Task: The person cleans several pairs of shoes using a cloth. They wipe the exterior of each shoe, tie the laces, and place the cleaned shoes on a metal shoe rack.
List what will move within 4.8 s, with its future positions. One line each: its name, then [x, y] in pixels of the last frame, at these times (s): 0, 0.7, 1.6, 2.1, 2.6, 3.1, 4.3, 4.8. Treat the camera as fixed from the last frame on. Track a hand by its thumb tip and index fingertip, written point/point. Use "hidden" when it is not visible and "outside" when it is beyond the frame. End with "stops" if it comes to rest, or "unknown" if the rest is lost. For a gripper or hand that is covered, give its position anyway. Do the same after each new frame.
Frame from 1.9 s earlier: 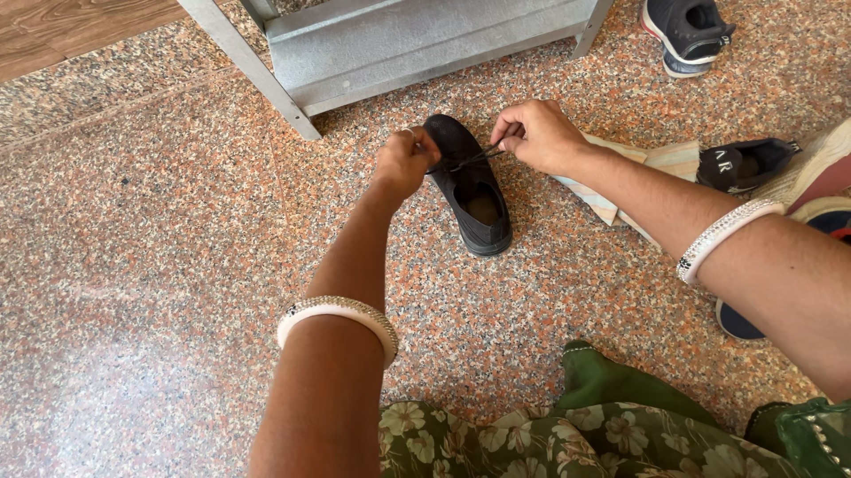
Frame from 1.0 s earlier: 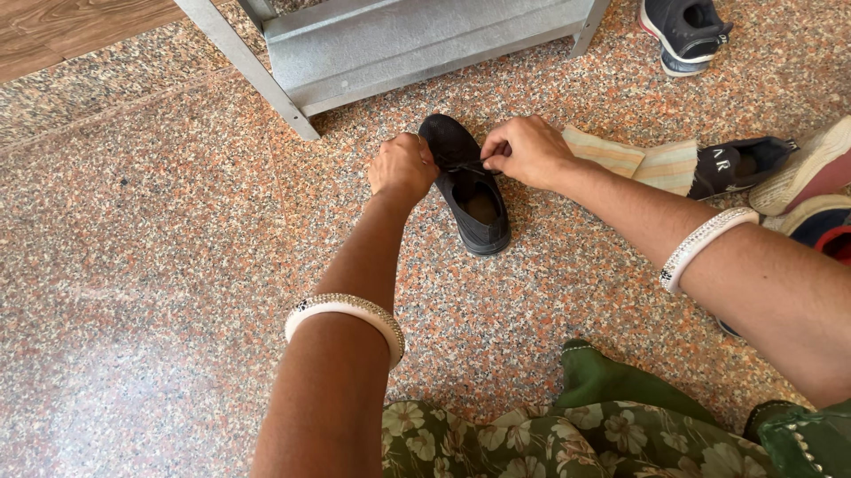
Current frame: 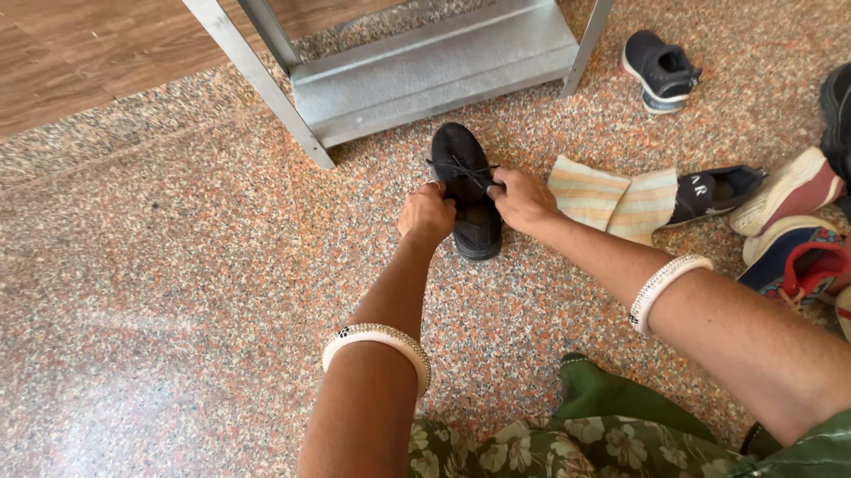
black shoe with black laces: [467, 191] [458, 139] outside hidden hidden hidden hidden hidden
left hand: [453, 202]/[443, 189] [437, 108]/[421, 120] outside unknown
right hand: [491, 192]/[494, 187] [451, 147]/[481, 139] outside unknown

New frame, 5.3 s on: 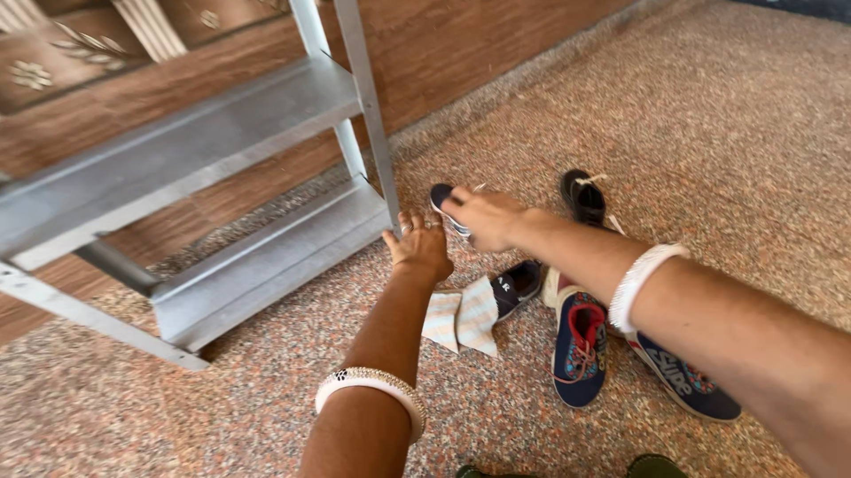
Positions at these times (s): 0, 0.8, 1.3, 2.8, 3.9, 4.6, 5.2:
pale striped cloth: [460, 319] [462, 323] [471, 301] [536, 327] stops
black leather shoe with white laces: [582, 198] [582, 198] [582, 198] [568, 186] [524, 223] stops
navy sneaker with red lining: [580, 347] [580, 347] [580, 347] [580, 347] [580, 347] [600, 335] [526, 292]
left hand: [441, 263]/[431, 208] [442, 332]/[433, 282] [451, 295]/[444, 286] [572, 236]/[567, 223] [570, 281]/[562, 271] [587, 314]/[564, 285] [497, 287]/[483, 270]
right hand: [485, 239]/[449, 210] [483, 312]/[471, 293] [469, 287]/[472, 285] [577, 226]/[589, 193] [606, 277]/[586, 268] [601, 297]/[589, 295] [534, 269]/[505, 276]

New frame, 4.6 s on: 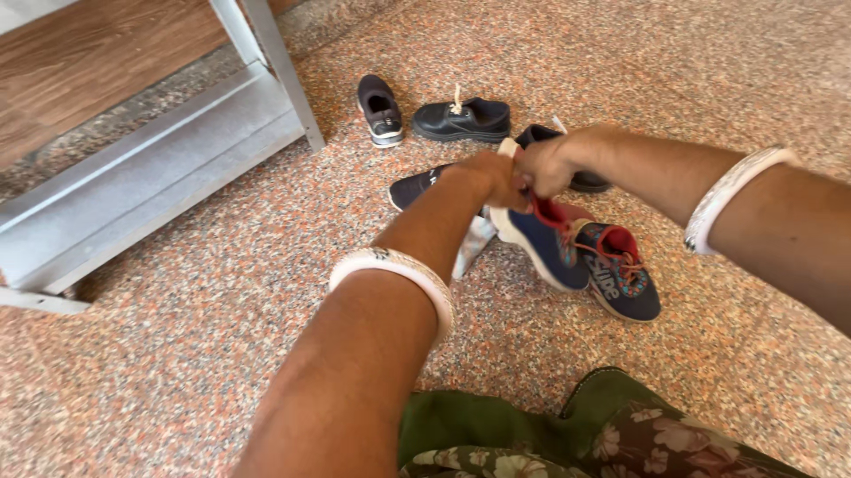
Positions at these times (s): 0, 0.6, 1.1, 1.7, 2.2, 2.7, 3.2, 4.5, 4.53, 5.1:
navy sneaker with red lining: [543, 236] [465, 195] [461, 176] [340, 194] [254, 299] [257, 310] [242, 328] [288, 275] stops
left hand: [529, 214]/[505, 186] [433, 193]/[419, 177] [442, 205]/[433, 165] [356, 202]/[330, 175] [248, 287]/[238, 277] [228, 298]/[219, 295] [220, 315]/[169, 299] [270, 292]/[253, 252] [268, 291]/[252, 250] [240, 253]/[249, 254]
right hand: [544, 198]/[533, 198] [473, 168]/[442, 179] [444, 226]/[476, 199] [364, 193]/[359, 183] [253, 288]/[251, 281] [259, 297]/[254, 293] [251, 305]/[239, 255] [301, 269]/[294, 250] [300, 268]/[296, 252] [310, 266]/[307, 262]

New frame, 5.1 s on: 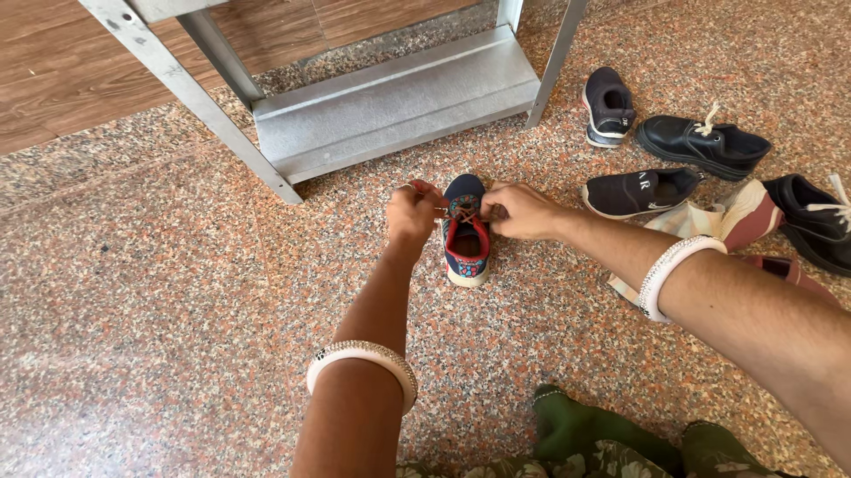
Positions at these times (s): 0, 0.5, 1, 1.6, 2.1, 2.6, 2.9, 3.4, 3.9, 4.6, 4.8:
navy sneaker with red lining: [465, 230] [457, 229] [473, 226] [478, 225] [472, 218] [490, 239] [486, 235] [484, 229] [487, 234] stops
left hand: [435, 194]/[442, 198] [443, 219]/[432, 205] [439, 210]/[426, 201] [468, 215]/[453, 209] [471, 195]/[466, 200] [490, 198]/[481, 201] [488, 204]/[486, 205] [481, 205]/[476, 214] [479, 209]/[469, 215] [464, 231]/[435, 210] [465, 228]/[448, 231]
right hand: [492, 228]/[489, 223] [479, 213]/[478, 217] [503, 211]/[503, 216] [499, 213]/[503, 218] [478, 181]/[478, 184] [501, 200]/[488, 202] [499, 211]/[496, 208] [490, 218]/[495, 212] [489, 216]/[493, 213] [505, 228]/[505, 226] [490, 231]/[488, 225]

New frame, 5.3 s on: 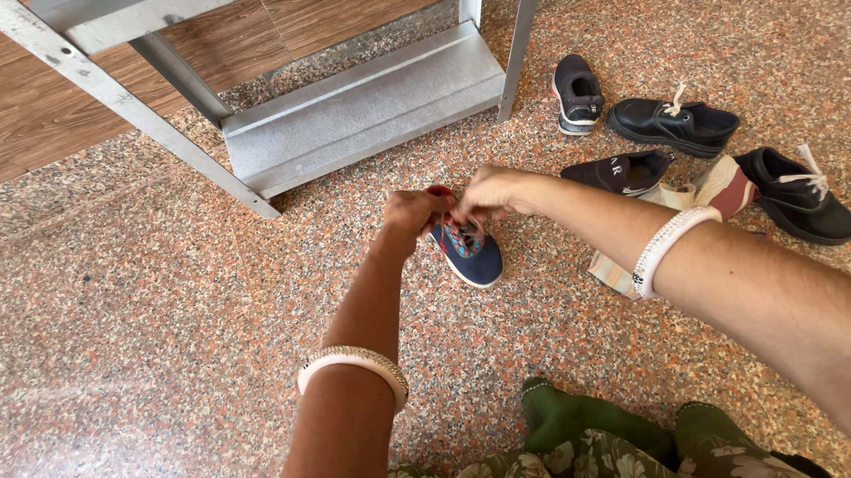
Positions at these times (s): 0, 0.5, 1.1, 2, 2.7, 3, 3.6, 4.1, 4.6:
navy sneaker with red lining: [461, 239] [453, 221] [454, 219] [457, 224] [460, 226] [467, 225] stops
left hand: [448, 205]/[443, 208] [438, 189]/[432, 193] [443, 202]/[437, 185] [441, 194]/[446, 191] [440, 207]/[442, 200] [451, 195]/[451, 204] [444, 194]/[426, 202] [451, 201]/[449, 200] [454, 197]/[455, 197]
right hand: [458, 215]/[466, 217] [452, 188]/[455, 192] [450, 198]/[441, 195] [456, 192]/[454, 193] [460, 209]/[459, 205] [460, 206]/[460, 200] [462, 202]/[460, 198] [462, 200]/[464, 201] [458, 203]/[471, 209]

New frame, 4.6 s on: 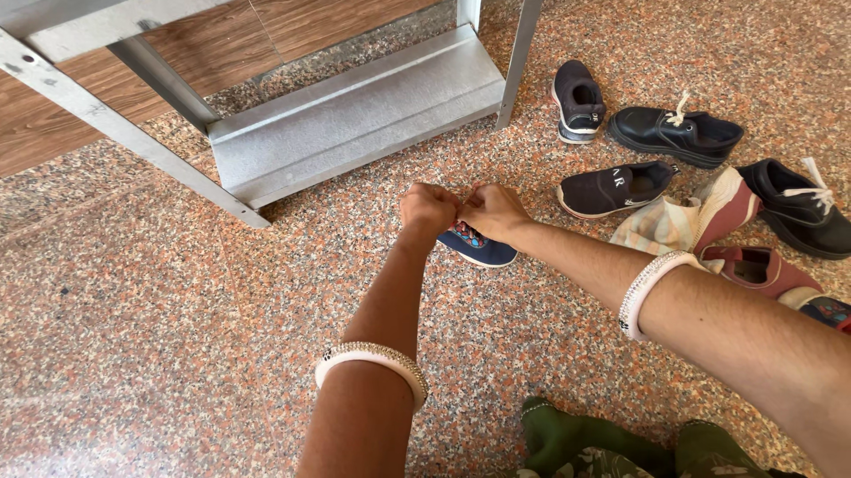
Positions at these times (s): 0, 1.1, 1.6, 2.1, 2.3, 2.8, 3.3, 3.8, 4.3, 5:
pale striped cloth: [657, 230] [657, 230] [657, 230] [657, 230] [657, 230] [672, 275] [534, 187] [461, 223] [471, 199] [445, 197]
navy sneaker with red lining: [469, 235] [472, 241] [465, 245] [462, 239] [462, 239] [462, 239] [462, 239] [464, 244] [463, 238] [453, 220]
left hand: [455, 208]/[456, 208] [450, 209]/[437, 206] [440, 206]/[430, 195] [541, 211]/[533, 185] [610, 230]/[603, 199] [633, 250]/[621, 212] [510, 176]/[497, 158] [435, 186]/[437, 187] [455, 205]/[443, 204] [428, 190]/[431, 203]
right hand: [458, 214]/[472, 221] [468, 238]/[474, 230] [464, 234]/[469, 231] [570, 219]/[566, 207] [637, 239]/[629, 213] [651, 258]/[659, 243] [527, 207]/[523, 141] [475, 227]/[451, 204] [484, 211]/[469, 200] [473, 231]/[447, 221]

